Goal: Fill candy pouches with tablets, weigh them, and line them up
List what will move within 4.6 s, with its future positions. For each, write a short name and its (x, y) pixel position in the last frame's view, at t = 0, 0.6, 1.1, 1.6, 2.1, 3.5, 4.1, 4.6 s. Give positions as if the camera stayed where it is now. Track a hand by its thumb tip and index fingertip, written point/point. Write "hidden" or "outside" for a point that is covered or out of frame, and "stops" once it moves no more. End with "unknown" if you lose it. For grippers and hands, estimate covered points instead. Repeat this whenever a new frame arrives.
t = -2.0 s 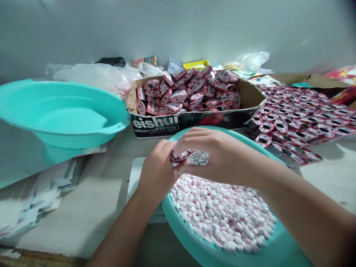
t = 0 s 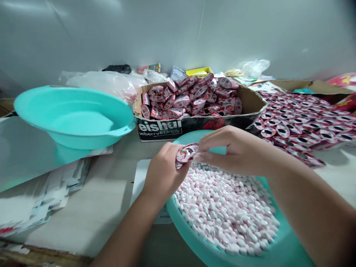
pink oval candy pouch: (186, 155) (185, 153) (187, 152) (188, 152) (191, 142) (192, 145) (184, 144) (179, 144)
left hand: (188, 159)/(187, 149) (191, 159)/(187, 147) (189, 158)/(186, 148) (189, 160)/(185, 144) (187, 152)/(168, 127) (185, 149)/(182, 139) (187, 155)/(178, 143) (185, 153)/(174, 143)
right hand: (195, 157)/(203, 164) (196, 148)/(194, 151) (205, 133)/(213, 149) (188, 162)/(186, 151) (186, 149)/(193, 144) (192, 151)/(187, 143) (209, 163)/(199, 139) (195, 182)/(202, 177)

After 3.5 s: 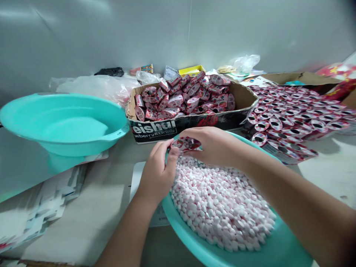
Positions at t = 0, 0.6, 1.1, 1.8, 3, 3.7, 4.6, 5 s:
pink oval candy pouch: (185, 145) (177, 145) (172, 145) (187, 155) (179, 152) stops
left hand: (178, 149)/(176, 140) (181, 155)/(171, 143) (179, 154)/(168, 144) (185, 160)/(181, 156) (186, 157)/(176, 153) stops
right hand: (186, 151)/(180, 143) (203, 162)/(193, 138) (191, 181)/(197, 176) (192, 146)/(192, 148) (191, 144)/(183, 150) (191, 143)/(182, 148) (193, 139)/(182, 143) (197, 140)/(186, 150)

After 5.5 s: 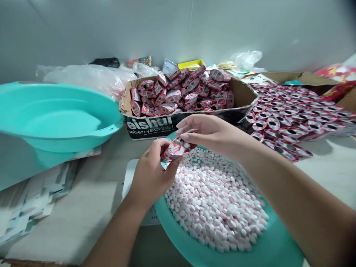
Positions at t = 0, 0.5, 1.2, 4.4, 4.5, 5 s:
pink oval candy pouch: (178, 149) (178, 150) (172, 143) (138, 167) stops
left hand: (182, 156)/(171, 146) (181, 158)/(173, 148) (180, 153)/(168, 140) (130, 150)/(127, 160) (124, 151)/(118, 160) (118, 150)/(115, 158)
right hand: (181, 137)/(178, 131) (182, 144)/(176, 138) (184, 148)/(176, 136) unknown

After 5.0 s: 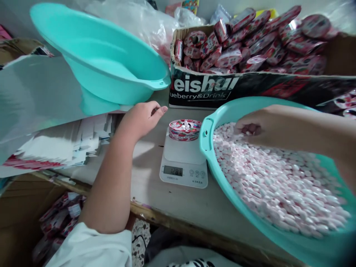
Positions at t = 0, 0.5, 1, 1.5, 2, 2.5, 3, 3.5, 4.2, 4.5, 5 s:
handful of pale pink tablets: hidden (215, 109) (190, 120) (188, 123) (188, 126) (188, 126) hidden hidden hidden hidden hidden
left hand: (167, 107)/(159, 117) (165, 106)/(159, 118) (183, 118)/(185, 118) (179, 123)/(184, 122) (178, 122)/(180, 121) (183, 124)/(182, 126) (195, 129)/(204, 122) (191, 135)/(207, 128) (195, 134)/(198, 133) (191, 128)/(194, 128) (192, 134)/(197, 126)

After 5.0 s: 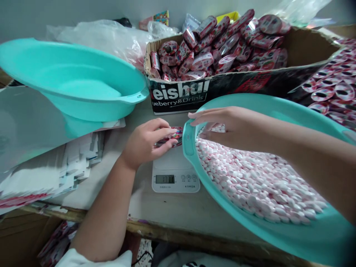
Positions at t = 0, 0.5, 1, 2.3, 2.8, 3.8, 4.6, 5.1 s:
left hand: (174, 141)/(178, 133) (169, 139)/(168, 136) (171, 133)/(172, 129) (180, 132)/(174, 120) (183, 132)/(181, 130) (172, 123)/(181, 129) (182, 133)/(181, 131) (183, 134)/(182, 131)
right hand: (202, 133)/(189, 124) (202, 134)/(189, 125) (204, 135)/(189, 126) (199, 136)/(188, 130) (199, 136)/(188, 132) (196, 137)/(186, 129) (194, 129)/(185, 128) (193, 131)/(186, 131)

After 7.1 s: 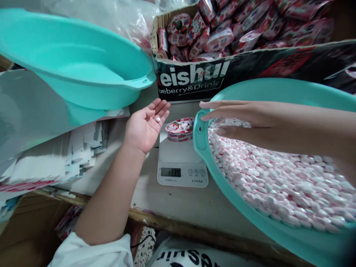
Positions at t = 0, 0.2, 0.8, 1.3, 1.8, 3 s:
single pale pink tablet: (157, 119) (153, 116) (160, 107) hidden hidden hidden
left hand: (154, 115)/(160, 99) (153, 120)/(157, 93) (158, 111)/(162, 93) (188, 130)/(197, 125) (175, 115)/(181, 109) (157, 105)/(153, 86)

